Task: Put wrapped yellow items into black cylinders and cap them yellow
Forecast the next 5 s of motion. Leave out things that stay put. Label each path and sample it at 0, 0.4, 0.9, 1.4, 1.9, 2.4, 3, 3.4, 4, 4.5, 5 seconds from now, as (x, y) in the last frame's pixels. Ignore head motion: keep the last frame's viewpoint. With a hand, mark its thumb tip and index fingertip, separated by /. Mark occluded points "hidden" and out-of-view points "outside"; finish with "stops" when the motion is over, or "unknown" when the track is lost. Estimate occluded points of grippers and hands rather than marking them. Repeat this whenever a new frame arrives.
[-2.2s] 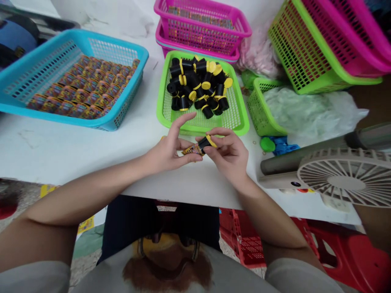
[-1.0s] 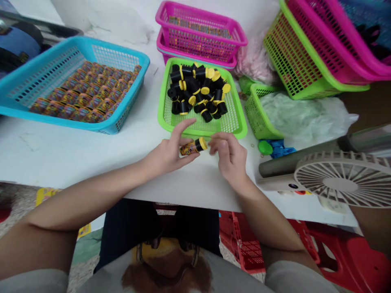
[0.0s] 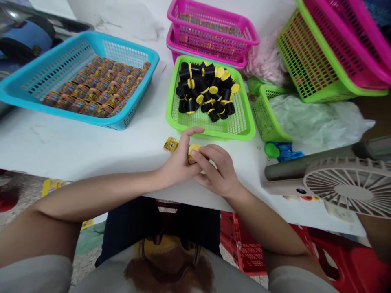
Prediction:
black cylinder with yellow cap: (194, 153) (193, 162) (194, 156) (197, 151) (130, 46) (139, 60) (138, 65) stops
yellow printed sleeve wrapper: (192, 159) (191, 165) (192, 159) (192, 151) (130, 48) (139, 61) (138, 66) stops
black cylinder with yellow cap: hidden hidden hidden hidden hidden hidden (188, 94) (186, 86) (225, 147) (230, 137) (223, 145)
yellow printed sleeve wrapper: hidden hidden hidden hidden (173, 145) (173, 145) (173, 145) (173, 147) (179, 157) (208, 152) (203, 156)
left hand: (202, 164)/(203, 133) (212, 179)/(216, 144) (206, 169)/(208, 137) (209, 159)/(203, 149) (146, 45)/(129, 36) (153, 50)/(141, 59) (172, 155)/(180, 152) (167, 157)/(180, 153) (179, 159)/(182, 159) (212, 153)/(199, 160) (198, 154)/(200, 156)
right hand: (193, 168)/(187, 157) (192, 181)/(197, 165) (191, 170)/(189, 161) (200, 156)/(201, 148) (214, 138)/(214, 133) (214, 139)/(213, 131) (186, 106)/(185, 92) (183, 98)/(183, 84) (215, 160)/(211, 133) (239, 135)/(233, 128) (233, 138)/(225, 134)

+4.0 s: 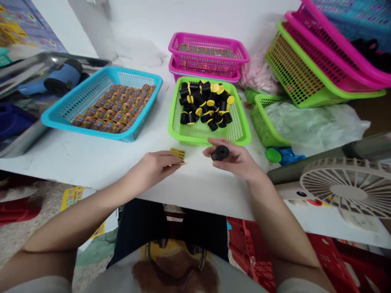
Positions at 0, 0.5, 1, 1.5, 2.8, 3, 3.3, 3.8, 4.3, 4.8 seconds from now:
black cylinder with yellow cap: (221, 153) (224, 144) (218, 151) (215, 154) (207, 149) (203, 164) (200, 157) (195, 160) (191, 158) (191, 166)
yellow printed sleeve wrapper: (180, 163) (205, 158) (203, 162) (201, 157) (193, 153) (203, 166) (200, 160) (194, 165) (190, 162) (188, 170)
left hand: (181, 165)/(183, 165) (209, 158)/(199, 165) (199, 161)/(201, 162) (191, 155)/(204, 139) (205, 162)/(197, 136) (205, 159)/(196, 134) (203, 154)/(191, 130) (207, 174)/(206, 145) (200, 165)/(194, 144) (204, 181)/(204, 152)
right hand: (213, 165)/(208, 141) (230, 142)/(227, 136) (225, 145)/(220, 141) (220, 144)/(215, 146) (209, 158)/(212, 144) (195, 165)/(193, 150) (194, 170)/(194, 146) (191, 174)/(189, 160) (193, 171)/(183, 162) (194, 180)/(187, 171)

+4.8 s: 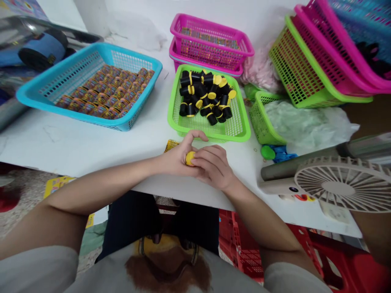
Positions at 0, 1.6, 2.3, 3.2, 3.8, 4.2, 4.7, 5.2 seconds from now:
black cylinder with yellow cap: hidden (216, 112) (205, 119) (242, 134) (223, 142) (217, 144) (209, 152) (207, 151)
yellow printed sleeve wrapper: hidden (176, 150) (175, 152) (211, 150) (201, 149) (202, 146) (197, 151) (196, 151)
right hand: (193, 173)/(187, 164) (212, 117)/(213, 108) (197, 121)/(199, 117) (239, 132)/(254, 124) (226, 146)/(235, 139) (215, 147)/(224, 141) (205, 164)/(210, 145) (208, 156)/(205, 144)

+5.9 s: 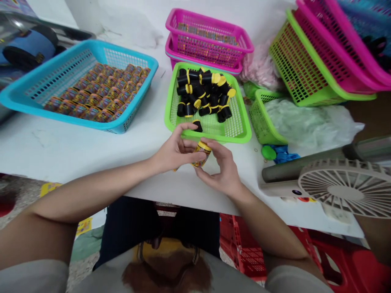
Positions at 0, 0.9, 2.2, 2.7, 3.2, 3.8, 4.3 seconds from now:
black cylinder with yellow cap: (202, 152) (190, 162) (201, 144) (119, 58) hidden hidden hidden
yellow printed sleeve wrapper: (201, 155) (187, 164) (197, 145) (119, 59) hidden hidden hidden
black cylinder with yellow cap: hidden hidden hidden hidden hidden (205, 113) (211, 140)
yellow printed sleeve wrapper: hidden hidden hidden (173, 162) (173, 162) (167, 184) (173, 187)
left hand: (206, 159)/(197, 131) (204, 173)/(200, 144) (208, 153)/(197, 144) (132, 56)/(118, 51) unknown
right hand: (196, 168)/(205, 144) (188, 176)/(183, 168) (200, 164)/(198, 168) (209, 149)/(206, 143) (213, 140)/(210, 137) (199, 121)/(198, 115) (206, 145)/(207, 138)

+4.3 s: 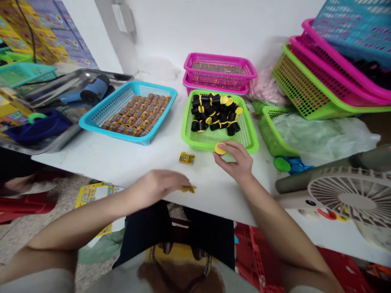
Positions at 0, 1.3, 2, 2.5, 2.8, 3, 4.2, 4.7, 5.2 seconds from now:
black cylinder with yellow cap: (221, 150) (229, 151) (221, 151) (216, 152) (217, 154) (212, 154) (210, 162) (153, 89) hidden
yellow printed sleeve wrapper: (188, 188) (210, 157) (210, 154) (203, 155) (204, 156) (206, 156) (207, 165) (152, 90) hidden
left hand: (181, 183)/(189, 184) (209, 155)/(204, 166) (210, 155)/(204, 165) (213, 161)/(218, 141) (214, 161)/(215, 131) (213, 156)/(212, 128) (218, 174)/(213, 152) (159, 94)/(152, 82) unknown
right hand: (216, 154)/(216, 148) (238, 147)/(243, 155) (225, 149)/(232, 156) (215, 159)/(226, 160) (220, 158)/(221, 159) (214, 165)/(214, 157) (207, 170)/(207, 166) (218, 151)/(219, 143) (213, 154)/(217, 146)

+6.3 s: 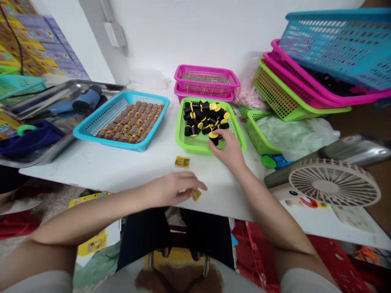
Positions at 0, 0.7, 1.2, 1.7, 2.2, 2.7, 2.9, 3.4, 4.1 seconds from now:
black cylinder with yellow cap: (214, 138) (217, 150) (213, 154) (214, 154) (213, 155) (208, 156) (206, 160) (207, 159) (199, 152)
yellow printed sleeve wrapper: (195, 194) (206, 163) (207, 164) (206, 163) (206, 164) (196, 159) (197, 161) (198, 161) (197, 155)
left hand: (192, 192)/(202, 194) (207, 166)/(203, 140) (206, 165)/(202, 136) (203, 167)/(204, 138) (207, 163)/(203, 135) (207, 166)/(202, 138) (204, 168)/(206, 144) (204, 166)/(206, 140) (206, 161)/(190, 129)
right hand: (211, 141)/(211, 135) (220, 150)/(224, 151) (217, 153)/(223, 155) (219, 151)/(223, 155) (215, 152)/(222, 156) (208, 162)/(219, 162) (203, 165)/(211, 163) (203, 162)/(208, 157) (199, 166)/(200, 149)

